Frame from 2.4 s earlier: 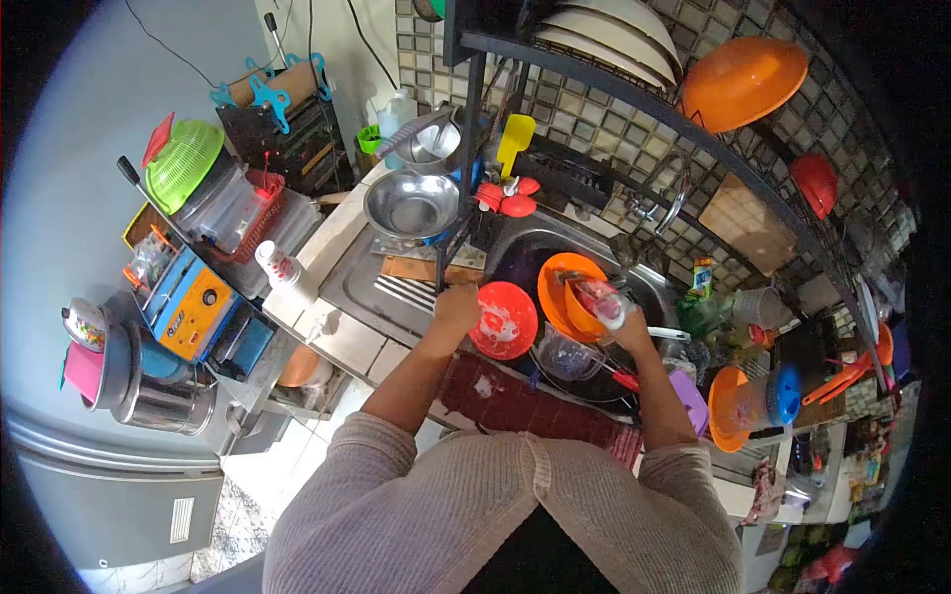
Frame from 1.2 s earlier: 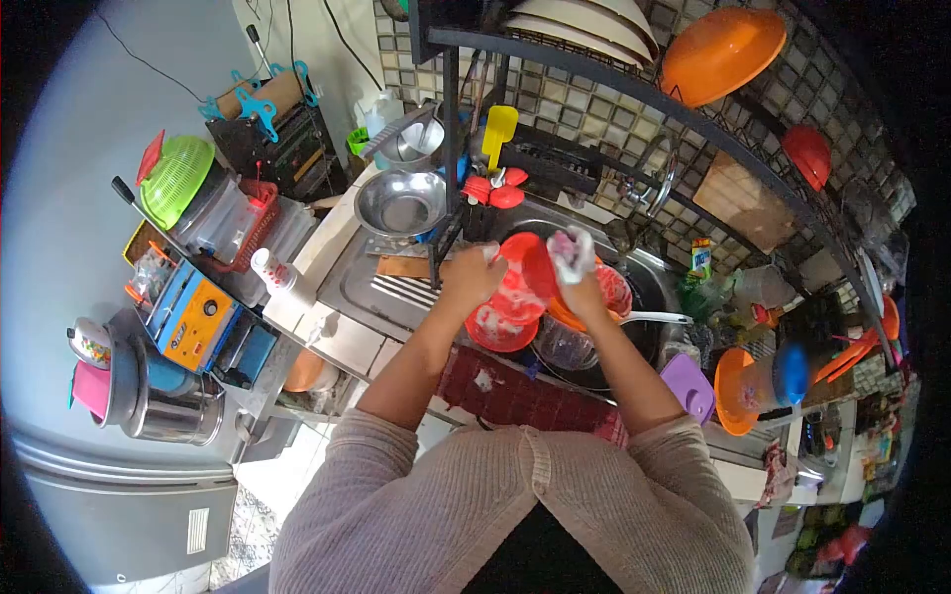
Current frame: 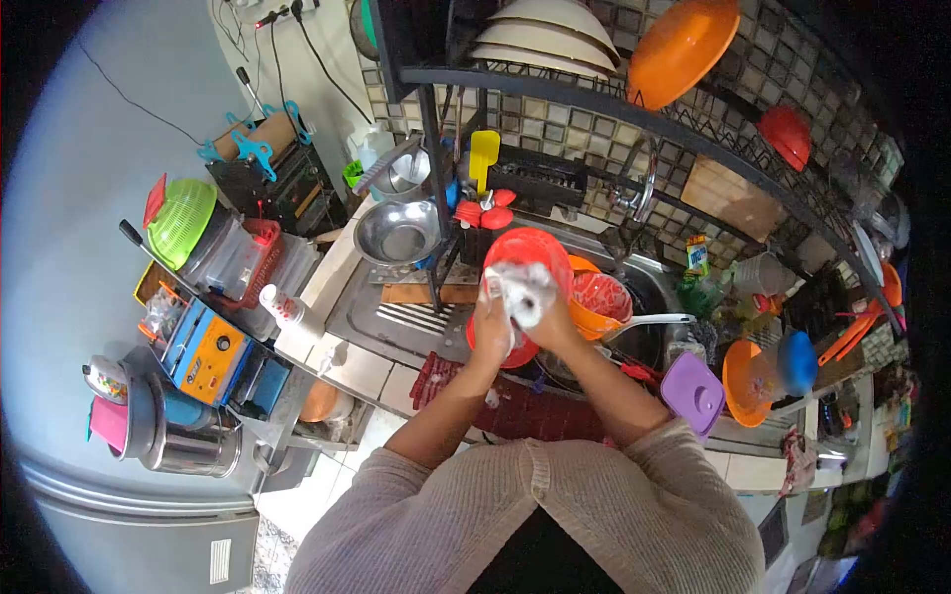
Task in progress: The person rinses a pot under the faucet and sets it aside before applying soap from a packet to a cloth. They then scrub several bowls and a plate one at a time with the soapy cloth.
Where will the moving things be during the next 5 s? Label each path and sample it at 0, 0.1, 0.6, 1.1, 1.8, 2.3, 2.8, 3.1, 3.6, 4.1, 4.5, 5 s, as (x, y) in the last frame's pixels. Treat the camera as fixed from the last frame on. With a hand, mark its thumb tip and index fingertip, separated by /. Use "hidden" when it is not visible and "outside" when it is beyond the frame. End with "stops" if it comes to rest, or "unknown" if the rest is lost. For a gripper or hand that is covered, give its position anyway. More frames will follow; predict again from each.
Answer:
soapy cloth: (523, 293) (550, 266) (548, 289) (550, 309) (560, 289) (551, 318) (612, 286) (596, 298) (513, 306) (537, 326) (519, 332) (495, 338)
red plastic bowl: (528, 267) (525, 274) (530, 311) (527, 299) (532, 313) (514, 298) hidden hidden hidden hidden hidden hidden
red plastic bowl: (505, 343) (505, 343) (505, 343) (505, 343) (505, 343) (505, 343) (496, 335) (499, 334) (529, 303) (521, 293) (504, 316) (499, 296)
left hand: (494, 280)/(504, 270) (507, 283)/(510, 273) (509, 288)/(513, 277) (491, 268)/(536, 271) (511, 288)/(523, 292) (483, 286)/(505, 281) (494, 310)/(486, 295) (479, 319)/(471, 312) (504, 314)/(499, 302) (506, 318)/(512, 300) (497, 347)/(503, 331) (474, 306)/(493, 304)
right hand: (514, 295)/(506, 272) (541, 266)/(534, 247) (535, 293)/(535, 270) (535, 327)/(528, 311) (537, 287)/(552, 271) (527, 319)/(535, 297) (608, 291)/(607, 285) (584, 306)/(590, 293) (508, 311)/(509, 278) (523, 340)/(521, 310) (506, 350)/(500, 317) (494, 345)/(501, 319)

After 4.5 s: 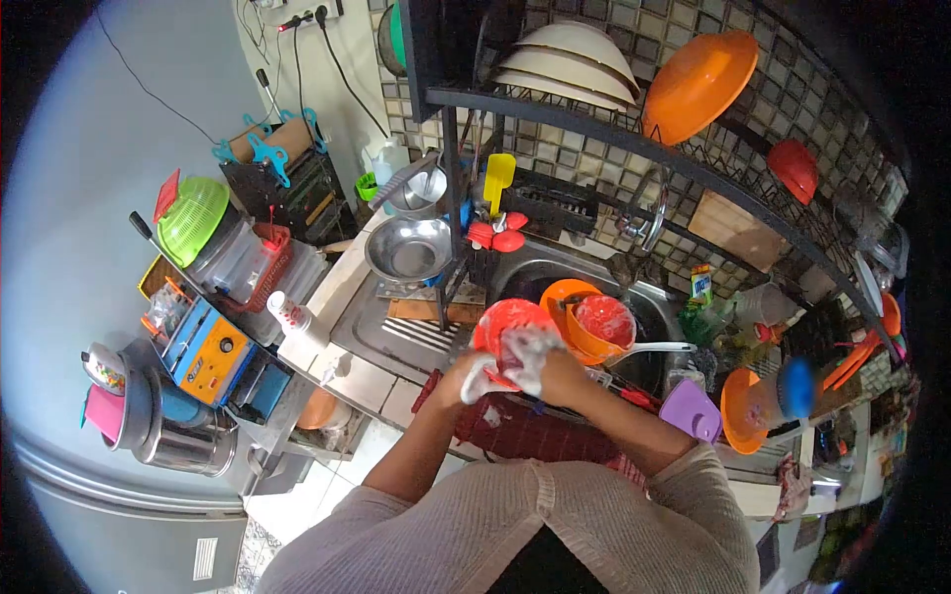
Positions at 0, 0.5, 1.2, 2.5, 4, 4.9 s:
soapy cloth: (525, 355) (501, 359) (509, 331) (569, 322) (608, 293) (639, 331)
red plastic bowl: (513, 339) (509, 319) (507, 312) (523, 347) (601, 349) (636, 382)
left hand: (502, 368)/(509, 352) (482, 327)/(501, 326) (476, 319)/(499, 310) (506, 329)/(511, 311) (560, 311)/(576, 315) (610, 333)/(613, 341)
right hand: (511, 372)/(507, 339) (500, 366)/(508, 341) (501, 342)/(500, 316) (538, 332)/(544, 299) (593, 302)/(596, 296) (629, 327)/(631, 321)

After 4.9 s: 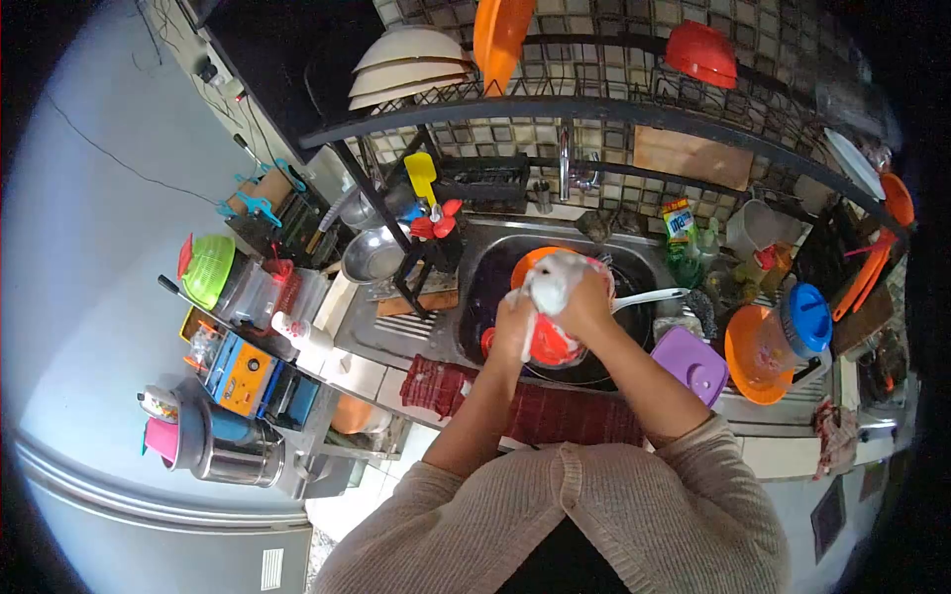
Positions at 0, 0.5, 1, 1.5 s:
soapy cloth: (553, 282) (588, 293) (578, 303) (599, 292)
red plastic bowl: (551, 334) (538, 300) (522, 301) hidden
left hand: (535, 290)/(543, 298) (488, 274)/(513, 271) (487, 291)/(503, 279) (490, 336)/(492, 325)
right hand: (540, 280)/(541, 274) (572, 274)/(566, 275) (563, 310)/(572, 307) (591, 296)/(597, 293)

